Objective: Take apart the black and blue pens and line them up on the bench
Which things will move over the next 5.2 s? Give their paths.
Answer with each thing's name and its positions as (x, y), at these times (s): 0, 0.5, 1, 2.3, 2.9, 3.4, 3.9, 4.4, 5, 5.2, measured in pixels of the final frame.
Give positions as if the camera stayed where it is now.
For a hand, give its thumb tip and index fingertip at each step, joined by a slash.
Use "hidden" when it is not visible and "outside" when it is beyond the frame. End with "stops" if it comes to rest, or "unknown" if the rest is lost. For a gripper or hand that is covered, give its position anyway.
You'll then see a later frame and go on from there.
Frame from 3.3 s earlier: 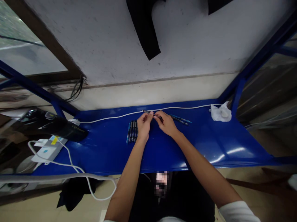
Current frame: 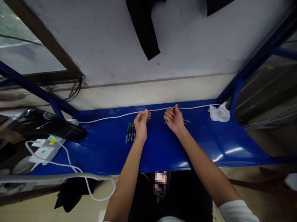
black pen with grey grip: (170, 116) (172, 118) (172, 117) (155, 115) (150, 123) (146, 123) (144, 125) (142, 125) (140, 125) hidden
black pen with grey grip: (178, 120) (178, 120) (178, 120) (178, 120) (178, 120) (178, 120) (178, 120) (175, 120) (170, 119) (162, 113)
left hand: (147, 109)/(149, 113) (148, 110)/(149, 114) (149, 110)/(150, 114) (152, 113)/(149, 109) (142, 111)/(142, 108) (134, 111)/(136, 110) (135, 111)/(137, 110) (140, 110)/(142, 110) (160, 116)/(161, 111) (148, 113)/(149, 108)
right hand: (175, 102)/(173, 110) (179, 104)/(179, 115) (181, 103)/(178, 114) (154, 117)/(150, 114) (152, 125)/(147, 122) (146, 130)/(145, 125) (147, 133)/(145, 130) (168, 117)/(169, 115) (172, 121)/(175, 121) (166, 116)/(166, 114)

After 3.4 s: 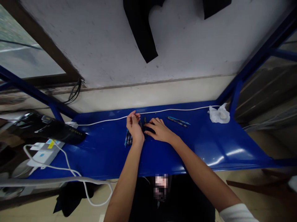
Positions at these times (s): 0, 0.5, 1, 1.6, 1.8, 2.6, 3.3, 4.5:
black pen with grey grip: (177, 122) (177, 122) (174, 122) (170, 122) (161, 116) (154, 114) stops
left hand: (133, 113)/(135, 112) (134, 113)/(136, 112) (139, 113)/(142, 112) (159, 118)/(160, 113) (147, 115)/(148, 110) (150, 116)/(152, 112) (150, 115)/(150, 116) (152, 115)/(149, 115)
right hand: (145, 132)/(144, 127) (147, 135)/(144, 133) (168, 119)/(168, 117) (172, 123)/(174, 123) (165, 118)/(166, 116) (154, 120)/(152, 119) (153, 121)/(154, 123) (154, 121)/(154, 122)

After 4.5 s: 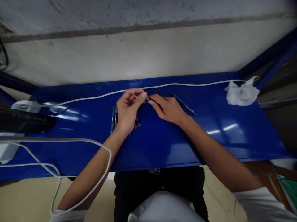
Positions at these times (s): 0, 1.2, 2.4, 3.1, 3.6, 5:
black pen with grey grip: (148, 99) (148, 100) (139, 95) (143, 95) (128, 88) (149, 99)
left hand: (147, 94)/(143, 94) (147, 93)/(143, 98) (128, 84)/(133, 91) (146, 95)/(140, 91) (129, 86)/(123, 85) (154, 102)/(151, 98)

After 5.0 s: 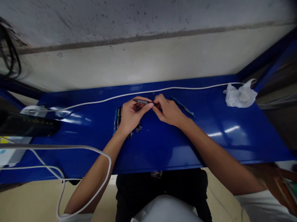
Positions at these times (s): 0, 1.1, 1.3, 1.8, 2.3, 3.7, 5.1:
left hand: (154, 105)/(151, 102) (153, 105)/(151, 100) (153, 104)/(151, 100) (151, 103)/(151, 99) (151, 102)/(151, 99) (150, 102)/(150, 99) (148, 102)/(147, 98)
right hand: (152, 107)/(155, 105) (152, 105)/(152, 105) (151, 106)/(153, 104) (151, 106)/(151, 102) (152, 105)/(152, 103) (151, 105)/(150, 103) (157, 94)/(159, 100)

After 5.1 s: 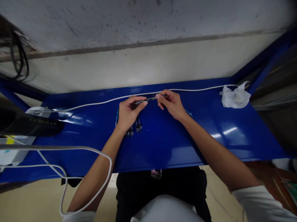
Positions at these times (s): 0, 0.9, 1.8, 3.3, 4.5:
black pen with grey grip: (149, 99) (150, 101) (180, 99) (137, 126) hidden
blue pen: (189, 113) (189, 113) (189, 113) (189, 113) (164, 108)
left hand: (148, 103)/(147, 99) (151, 105)/(151, 101) (134, 95)/(137, 96) (149, 105)/(149, 105) (157, 110)/(159, 100)
right hand: (157, 95)/(159, 101) (158, 93)/(160, 98) (190, 81)/(189, 94) (144, 130)/(140, 123) (168, 112)/(166, 110)

